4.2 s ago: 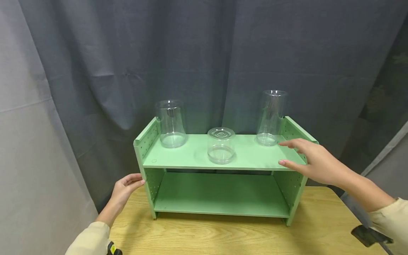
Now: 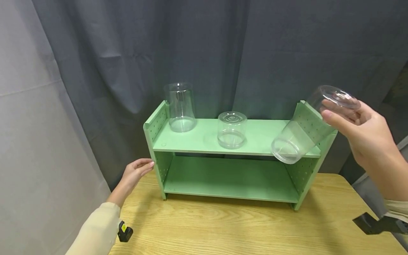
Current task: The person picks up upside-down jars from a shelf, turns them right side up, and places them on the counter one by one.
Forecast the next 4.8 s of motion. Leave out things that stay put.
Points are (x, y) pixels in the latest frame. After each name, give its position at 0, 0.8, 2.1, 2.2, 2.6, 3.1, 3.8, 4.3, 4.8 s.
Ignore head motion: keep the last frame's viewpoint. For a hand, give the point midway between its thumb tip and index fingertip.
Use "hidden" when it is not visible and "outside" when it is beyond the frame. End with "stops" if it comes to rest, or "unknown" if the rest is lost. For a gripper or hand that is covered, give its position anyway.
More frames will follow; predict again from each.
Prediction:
tall clear plastic jar: hidden (287, 177) (246, 204) (246, 205) (243, 212) (230, 216) (229, 231) (230, 235) (232, 233)

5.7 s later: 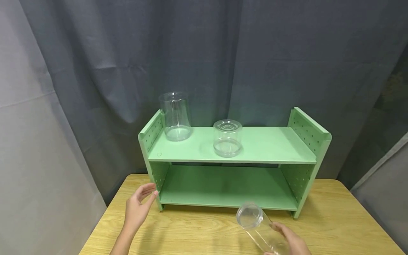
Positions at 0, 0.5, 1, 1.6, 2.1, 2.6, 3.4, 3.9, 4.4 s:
tall clear plastic jar: (263, 233) (274, 222) (278, 222) (284, 223) (288, 224) stops
left hand: (164, 186) (156, 174) stops
right hand: (271, 235) (278, 224) (281, 222) (286, 224) (289, 228) (293, 225) (285, 169) (258, 138) (244, 133)

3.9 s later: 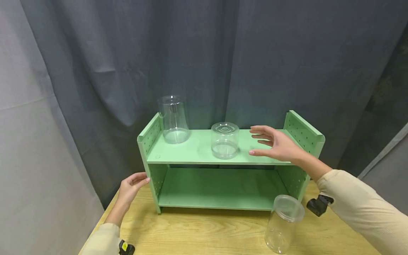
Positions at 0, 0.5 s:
right hand: (255, 140) (241, 135)

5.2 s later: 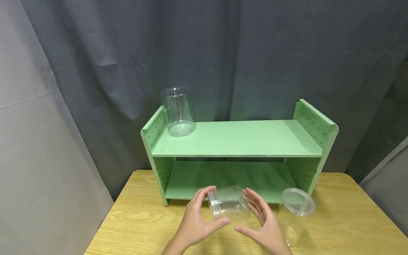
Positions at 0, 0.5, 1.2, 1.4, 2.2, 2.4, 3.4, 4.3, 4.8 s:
short clear plastic jar: (229, 205) (226, 212) (233, 219) (236, 220) (240, 223) (240, 225) (235, 226) (240, 229) (240, 230)
left hand: (229, 201) (229, 208) (224, 212) (210, 205) (165, 175) (161, 171) (161, 168) stops
right hand: (245, 204) (234, 211) (240, 216) (243, 217) (245, 222) (245, 223) (240, 224) (247, 223) (235, 196)

